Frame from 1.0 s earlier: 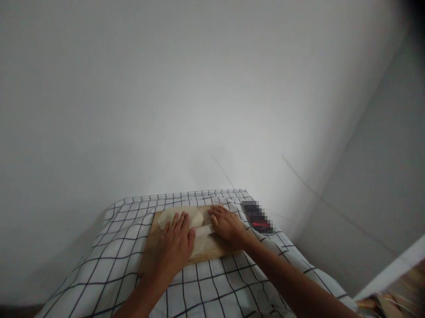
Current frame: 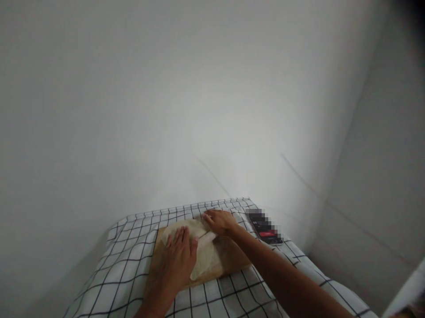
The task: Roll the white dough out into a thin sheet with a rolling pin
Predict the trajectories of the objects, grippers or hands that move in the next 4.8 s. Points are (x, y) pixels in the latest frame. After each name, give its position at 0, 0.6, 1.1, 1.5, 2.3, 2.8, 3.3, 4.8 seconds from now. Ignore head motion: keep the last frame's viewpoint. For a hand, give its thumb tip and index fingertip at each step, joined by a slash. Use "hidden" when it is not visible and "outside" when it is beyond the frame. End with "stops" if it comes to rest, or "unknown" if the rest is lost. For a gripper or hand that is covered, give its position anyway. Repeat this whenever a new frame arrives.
pale wooden rolling pin: (201, 242) (205, 248) (210, 267) (240, 223) (245, 220) (247, 220) (249, 220) (243, 223)
sheet of white dough: (190, 246) (190, 246) (190, 246) (190, 246) (190, 252) (189, 250) (137, 265) (186, 247)
left hand: (193, 243)/(194, 234) (204, 251)/(195, 233) (192, 285)/(190, 257) (178, 239)/(183, 235) (201, 228)/(194, 227) (193, 244)/(189, 240) (144, 244)/(139, 253) (165, 249)/(170, 239)
right hand: (204, 215)/(206, 218) (218, 230)/(215, 228) (231, 265)/(228, 256) (253, 239)/(247, 249) (259, 235)/(252, 249) unknown

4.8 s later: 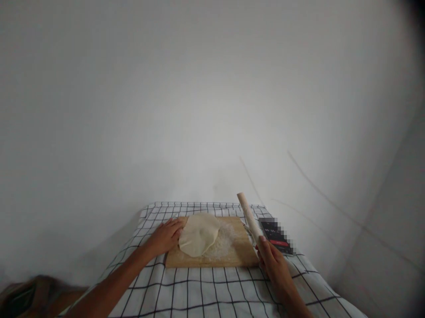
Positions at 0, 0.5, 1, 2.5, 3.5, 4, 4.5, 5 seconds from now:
pale wooden rolling pin: (252, 223) (248, 225) hidden (210, 239) (210, 240) (211, 241) (214, 243) (212, 239)
left hand: (183, 231)/(187, 225) (189, 267)/(194, 249) (209, 252)/(210, 257) (200, 231)/(202, 225) (200, 230)/(199, 221) (200, 230)/(200, 222) (205, 233)/(202, 222) (201, 230)/(199, 219)

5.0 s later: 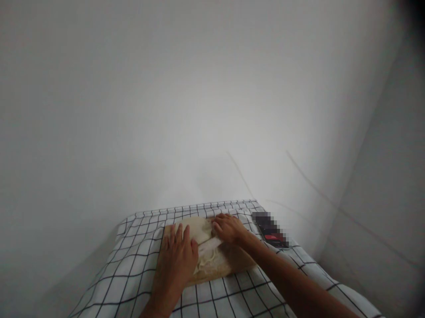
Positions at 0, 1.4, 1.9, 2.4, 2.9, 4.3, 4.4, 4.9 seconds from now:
pale wooden rolling pin: (205, 247) (208, 245) (210, 259) (198, 238) (206, 241) (209, 240) (211, 241) (210, 245)
left hand: (191, 240)/(188, 227) (201, 243)/(196, 229) (207, 264)/(201, 242) (185, 244)/(188, 236) (197, 245)/(196, 232) (203, 235)/(197, 225) (204, 237)/(197, 226) (208, 247)/(200, 231)
right hand: (214, 222)/(213, 225) (219, 225)/(217, 227) (227, 247)/(227, 249) unknown

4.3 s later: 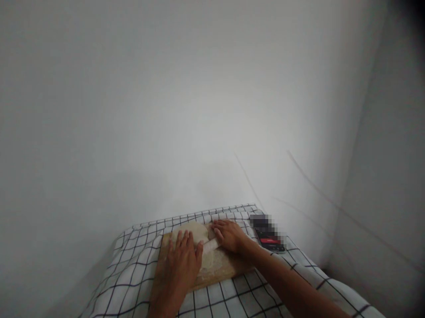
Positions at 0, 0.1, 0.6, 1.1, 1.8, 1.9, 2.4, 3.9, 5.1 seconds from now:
pale wooden rolling pin: (207, 248) (208, 249) (207, 254) (206, 246) (210, 258) (210, 261) (206, 250) (208, 254) (212, 276)
left hand: (199, 244)/(193, 234) (201, 246)/(194, 235) (204, 256)/(196, 240) (199, 245)/(195, 235) (204, 270)/(204, 247) (203, 277)/(206, 251) (198, 251)/(198, 236) (202, 255)/(198, 239) (214, 312)/(209, 277)
right hand: (215, 229)/(210, 228) (218, 232)/(213, 232) (220, 237)/(217, 239) (209, 224)/(208, 223) (224, 244)/(219, 241) (226, 249)/(220, 245) (213, 228)/(213, 230) (216, 234)/(215, 235) (221, 280)/(225, 265)

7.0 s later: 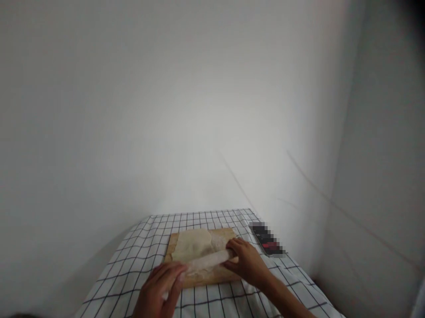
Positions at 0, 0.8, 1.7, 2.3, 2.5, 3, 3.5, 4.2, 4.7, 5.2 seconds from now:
pale wooden rolling pin: (205, 261) (232, 226) (198, 245) (199, 249) (201, 250) (200, 248) (204, 252) (202, 248) (206, 252) (205, 250)
left hand: (180, 270)/(186, 262) (197, 252)/(208, 244) (188, 239)/(191, 241) (190, 243)/(190, 234) (193, 246)/(192, 237) (190, 246)/(191, 239) (197, 250)/(194, 237) (195, 242)/(192, 234) (200, 252)/(198, 239) (200, 248)/(197, 236)
right hand: (225, 261)/(227, 254) (222, 228)/(228, 237) (201, 226)/(213, 234) (205, 228)/(203, 232) (209, 231)/(206, 232) (207, 228)/(206, 231) (214, 234)/(210, 234) (209, 227)/(206, 228) (216, 235)/(212, 233) (216, 235)/(212, 233)

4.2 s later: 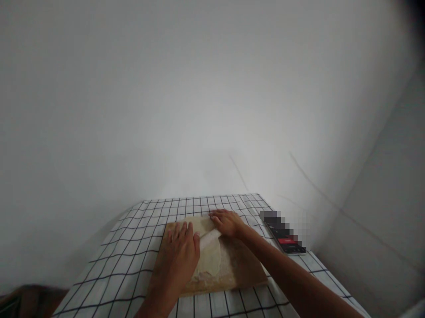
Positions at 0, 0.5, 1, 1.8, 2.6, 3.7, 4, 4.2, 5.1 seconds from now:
pale wooden rolling pin: (205, 241) (210, 247) (209, 245) (209, 242) (207, 240) (207, 243) (212, 248) (214, 257) (210, 245)
left hand: (197, 236)/(193, 225) (203, 249)/(201, 232) (204, 245)/(199, 228) (202, 238)/(197, 224) (202, 234)/(196, 221) (202, 235)/(198, 223) (208, 248)/(203, 229) (210, 265)/(207, 239) (206, 243)/(199, 227)
right hand: (213, 217)/(209, 216) (222, 227)/(217, 223) (222, 228)/(216, 223) (218, 221)/(214, 216) (214, 217)/(211, 214) (214, 218)/(212, 216) (224, 231)/(219, 223) (231, 245)/(227, 232) (221, 224)/(217, 218)

